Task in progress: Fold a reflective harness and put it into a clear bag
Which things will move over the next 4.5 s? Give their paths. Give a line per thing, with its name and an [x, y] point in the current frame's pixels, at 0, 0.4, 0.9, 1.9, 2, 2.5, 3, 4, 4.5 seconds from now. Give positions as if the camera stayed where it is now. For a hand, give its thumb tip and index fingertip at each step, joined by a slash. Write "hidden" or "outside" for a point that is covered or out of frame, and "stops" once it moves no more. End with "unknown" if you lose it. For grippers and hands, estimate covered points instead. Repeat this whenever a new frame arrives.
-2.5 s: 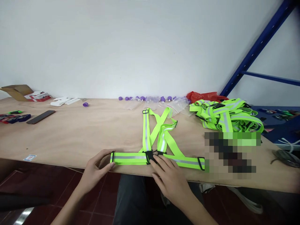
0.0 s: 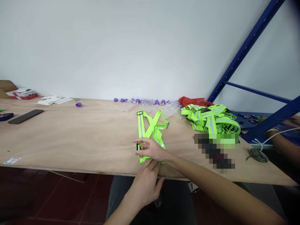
neon green reflective harness: [152, 135] [150, 135] [152, 136] [152, 137] [151, 138] [151, 138] [153, 138] [156, 147] [156, 145]
left hand: [163, 176]/[165, 160] [138, 161]/[140, 161] [143, 160]/[142, 155] [144, 160]/[145, 154] [144, 160]/[145, 154] [141, 162]/[144, 152] [145, 156]/[148, 156] [155, 157]/[154, 155] [155, 161]/[154, 155]
right hand: [135, 153]/[133, 142] [136, 156]/[132, 141] [144, 151]/[133, 145] [144, 158]/[146, 153] [144, 164]/[148, 152] [146, 162]/[146, 148] [149, 162]/[149, 151] [163, 158]/[161, 157] [163, 169]/[161, 157]

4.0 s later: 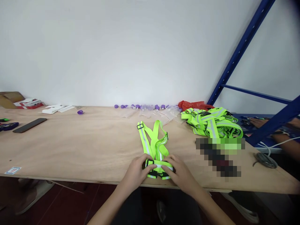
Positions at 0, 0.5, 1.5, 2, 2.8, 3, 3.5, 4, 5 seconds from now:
neon green reflective harness: [156, 154] [155, 151] [154, 159] [156, 164] [160, 163] [160, 168] [162, 162] [163, 164] [157, 162]
left hand: [154, 165]/[153, 162] [154, 169]/[153, 162] [147, 161]/[149, 157] [154, 189]/[153, 164] [159, 170]/[154, 164] [159, 189]/[157, 166] [155, 151]/[149, 144] [157, 159]/[161, 153] [151, 146]/[148, 139]
right hand: [163, 165]/[160, 164] [163, 177]/[161, 164] [166, 165]/[163, 164] [168, 183]/[164, 171] [167, 172]/[163, 161] [169, 184]/[164, 169] [168, 153]/[169, 147] [166, 152]/[161, 152] [161, 166]/[150, 152]

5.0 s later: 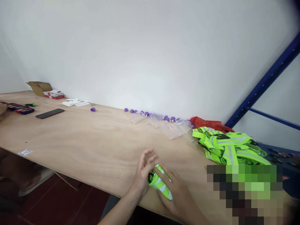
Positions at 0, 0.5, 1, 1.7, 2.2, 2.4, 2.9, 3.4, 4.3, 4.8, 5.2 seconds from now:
neon green reflective harness: [160, 182] [162, 183] [157, 181] [181, 188] [180, 173] [171, 171] [164, 171] [167, 166] [162, 149] [158, 159] [154, 166]
clear plastic zip bag: [139, 118] [144, 120] [144, 129] [143, 146] [151, 157] [145, 156] [146, 158] [147, 158] [145, 150] [154, 160] [154, 160]
left hand: [157, 163]/[153, 153] [144, 131]/[147, 122] [133, 135]/[136, 134] [148, 157]/[154, 133] [162, 179]/[173, 147] [162, 179]/[174, 151] [160, 181]/[167, 161] [166, 179]/[169, 158] [160, 148]/[163, 141] [163, 150]/[164, 152] [164, 150]/[163, 154]
right hand: [163, 189]/[154, 169] [165, 185]/[157, 167] [164, 186]/[155, 171] [181, 190]/[176, 174] [181, 177]/[174, 162] [174, 174]/[166, 160] [166, 174]/[160, 162] [166, 169]/[169, 157] [167, 146]/[165, 138] [165, 145]/[162, 149] [162, 151]/[159, 155]

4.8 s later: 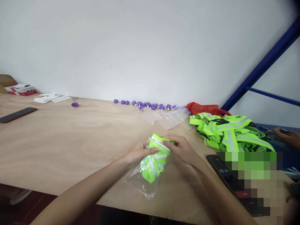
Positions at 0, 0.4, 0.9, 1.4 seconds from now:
neon green reflective harness: [155, 159] [150, 168] [147, 173] [146, 174]
left hand: [160, 149]/[160, 149] [161, 148]/[160, 151] [161, 148]/[163, 149] [160, 146]/[162, 143]
right hand: [162, 141]/[159, 145] [158, 149]/[155, 153] [154, 156]/[148, 152] [153, 155]/[151, 149]

